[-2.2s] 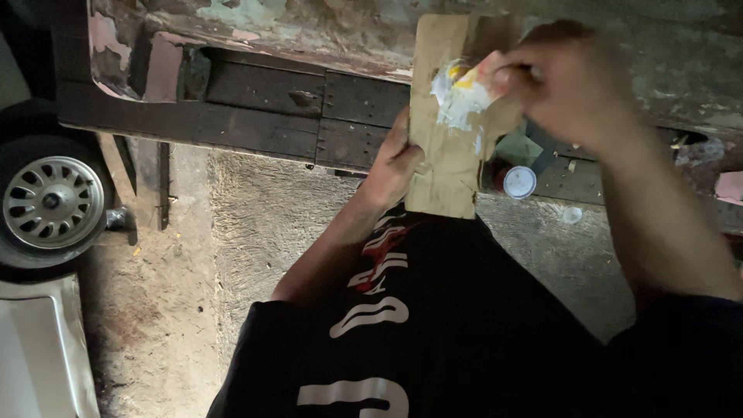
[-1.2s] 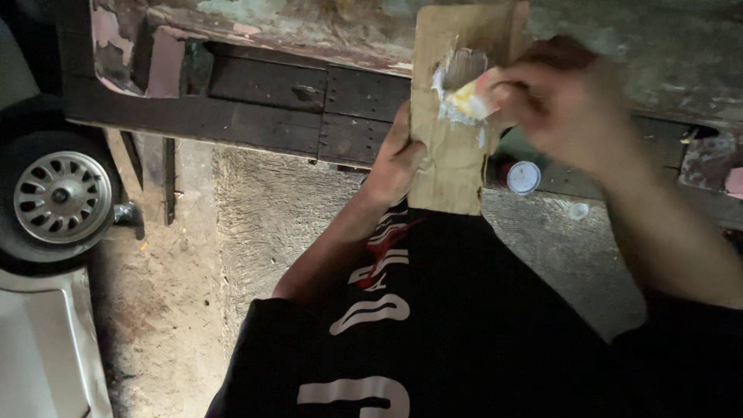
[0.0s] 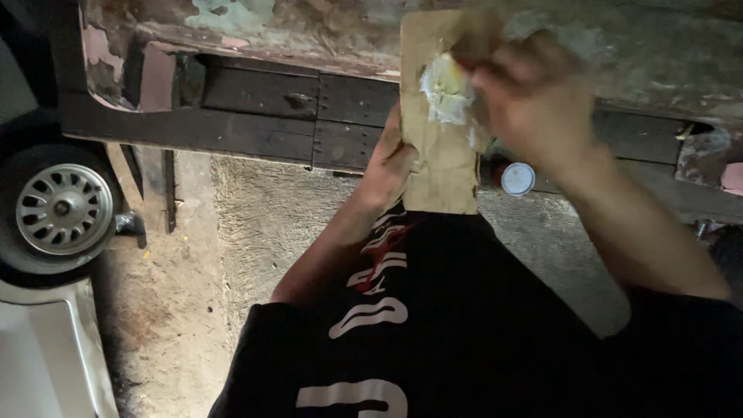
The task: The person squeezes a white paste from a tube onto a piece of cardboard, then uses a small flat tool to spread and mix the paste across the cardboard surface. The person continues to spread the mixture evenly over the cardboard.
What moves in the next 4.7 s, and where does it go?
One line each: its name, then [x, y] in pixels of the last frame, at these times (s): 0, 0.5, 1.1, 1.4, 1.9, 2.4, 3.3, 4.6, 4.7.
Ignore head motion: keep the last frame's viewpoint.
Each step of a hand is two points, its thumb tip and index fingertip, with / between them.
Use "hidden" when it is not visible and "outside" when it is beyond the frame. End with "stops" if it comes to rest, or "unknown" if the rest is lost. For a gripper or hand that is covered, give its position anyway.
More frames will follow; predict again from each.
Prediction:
brown cardboard piece: [443, 111] [439, 114] [444, 115] [447, 124] [443, 132] [441, 123] [441, 108] [449, 120] [450, 122]
small flat red spreader: [467, 60] [450, 75] [453, 86] [474, 68] [457, 108] [458, 114] [460, 99] [458, 85] [460, 89]
right hand: [486, 88]/[493, 84] [472, 87]/[471, 86] [463, 91]/[465, 79] [482, 71]/[492, 65] [479, 136]/[470, 123] [475, 127]/[478, 120] [476, 104]/[475, 104] [478, 98]/[489, 96] [478, 99]/[487, 97]

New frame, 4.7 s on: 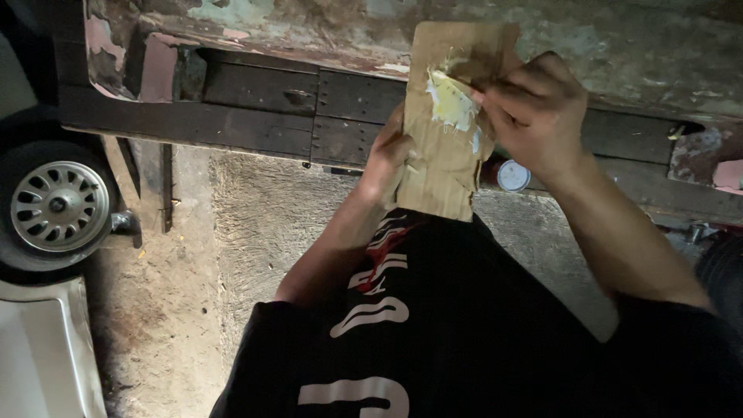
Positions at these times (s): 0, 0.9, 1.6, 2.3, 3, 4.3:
brown cardboard piece: [449, 120] [447, 125] [433, 93] [443, 102] [448, 117] [458, 157]
small flat red spreader: [460, 86] [467, 97] [461, 95] [470, 94] [517, 15] [468, 108]
left hand: [414, 148]/[429, 97] [417, 155]/[424, 104] [423, 152]/[405, 99] [413, 145]/[412, 88] [414, 159]/[423, 92] [426, 155]/[460, 114]
right hand: [478, 96]/[488, 95] [473, 125]/[478, 111] [459, 105]/[461, 94] [492, 87]/[481, 75] [538, 29]/[524, 16] [519, 126]/[492, 107]

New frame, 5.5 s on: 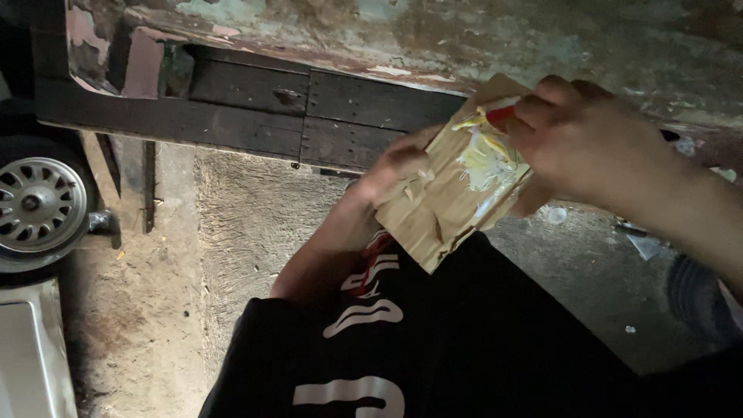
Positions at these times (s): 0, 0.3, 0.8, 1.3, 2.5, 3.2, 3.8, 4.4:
brown cardboard piece: [464, 174] [464, 175] [467, 171] [463, 172] [454, 151] [441, 140] [438, 165] [432, 163]
small flat red spreader: [499, 113] [501, 111] [509, 101] [514, 108] [531, 81] [458, 108] [460, 111] [455, 116]
left hand: [428, 172]/[464, 136] [429, 178]/[457, 133] [434, 186]/[461, 132] [417, 182]/[451, 132] [408, 180]/[429, 125] [404, 175]/[420, 120] [407, 170]/[423, 157] [406, 169]/[409, 174]
right hand: [542, 172]/[512, 121] [541, 160]/[530, 124] [528, 143]/[522, 121] [562, 164]/[531, 133] [557, 76]/[545, 70] [478, 121]/[473, 109] [475, 114]/[483, 110] [473, 126]/[477, 120]

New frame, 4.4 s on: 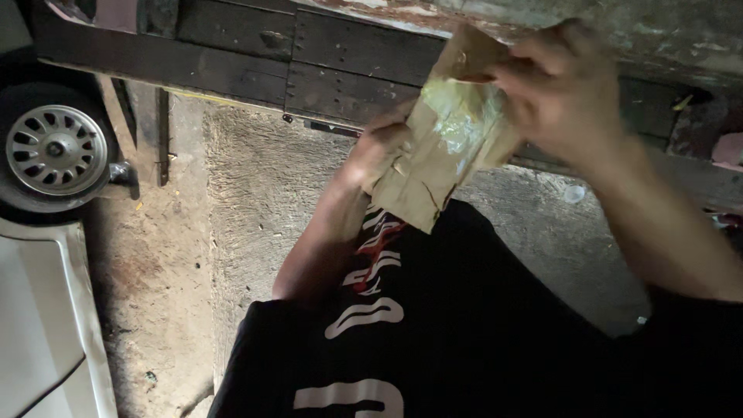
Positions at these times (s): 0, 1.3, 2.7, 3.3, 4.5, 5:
brown cardboard piece: [445, 131] [449, 107] [456, 109] [460, 105] [451, 111] [450, 123]
small flat red spreader: [474, 79] [483, 67] [473, 91] [474, 116] [503, 33] [493, 34]
left hand: [415, 138]/[419, 144] [415, 134]/[421, 90] [418, 134]/[427, 83] [420, 136]/[430, 85] [408, 137]/[428, 79] [406, 140]/[437, 90]
right hand: [493, 92]/[499, 85] [497, 85]/[498, 84] [469, 139]/[469, 113] [488, 120]/[481, 104] [533, 37]/[521, 41] [517, 22]/[501, 22]

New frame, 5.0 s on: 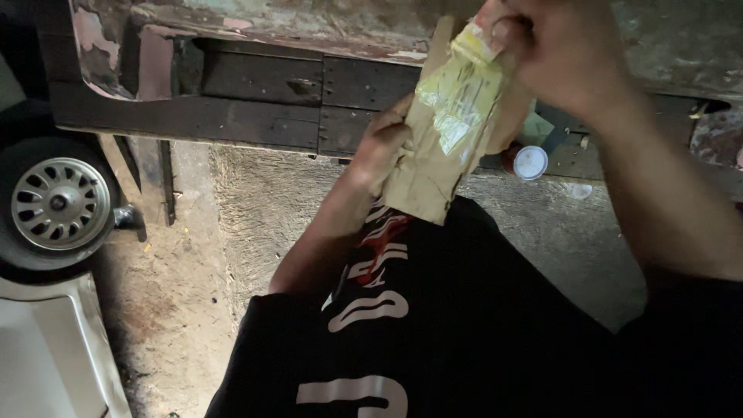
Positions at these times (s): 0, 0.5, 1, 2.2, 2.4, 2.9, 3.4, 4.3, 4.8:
brown cardboard piece: [450, 124] [448, 126] [456, 139] [452, 135] [445, 132] [444, 127] [448, 109] [436, 94] [444, 97]
small flat red spreader: [483, 35] [480, 49] [497, 54] [500, 56] [466, 95] [463, 96] [508, 32] [467, 75] [510, 10]
left hand: [410, 141]/[436, 95] [413, 134]/[442, 95] [421, 129]/[444, 99] [419, 130]/[444, 98] [416, 133]/[443, 102] [413, 129]/[442, 92] [408, 130]/[427, 84] [399, 131]/[416, 77] [403, 134]/[420, 84]
right hand: [503, 22]/[489, 23] [494, 50]/[489, 49] [510, 49]/[508, 48] [514, 52]/[512, 50] [480, 92]/[483, 88] [481, 80]/[480, 77] [531, 29]/[529, 31] [494, 57]/[487, 59] outside/[556, 6]

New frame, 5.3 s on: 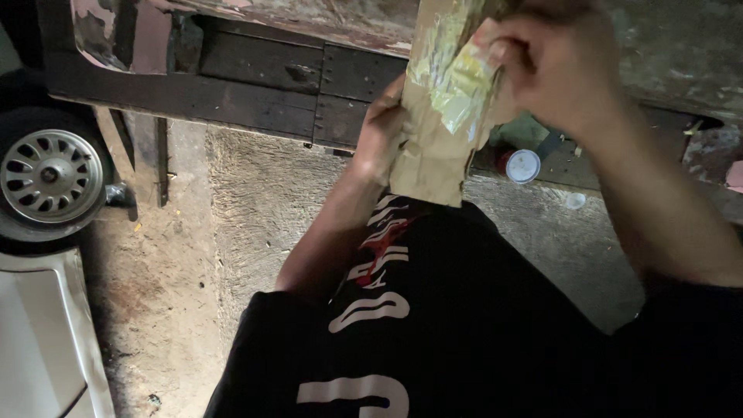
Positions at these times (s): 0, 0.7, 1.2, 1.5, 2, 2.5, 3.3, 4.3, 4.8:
brown cardboard piece: [447, 93] [441, 83] [438, 81] [444, 82] [445, 88] [449, 100] [472, 137] [460, 126] [460, 128]
small flat red spreader: [477, 56] [474, 66] [460, 71] [454, 63] [460, 66] [483, 65] [516, 58] [486, 75] [475, 96]
left hand: [407, 123]/[425, 69] [407, 120]/[418, 68] [410, 114]/[414, 68] [413, 118]/[417, 66] [408, 123]/[422, 71] [416, 124]/[437, 76] [442, 130]/[475, 99] [426, 140]/[453, 97] [421, 141]/[446, 94]
right hand: [500, 45]/[493, 44] [484, 65]/[478, 61] [474, 67]/[469, 64] [464, 83]/[479, 76] [479, 82]/[472, 84] [503, 61]/[496, 62] [526, 62]/[519, 58] [497, 112]/[503, 96] [478, 107]/[485, 107]

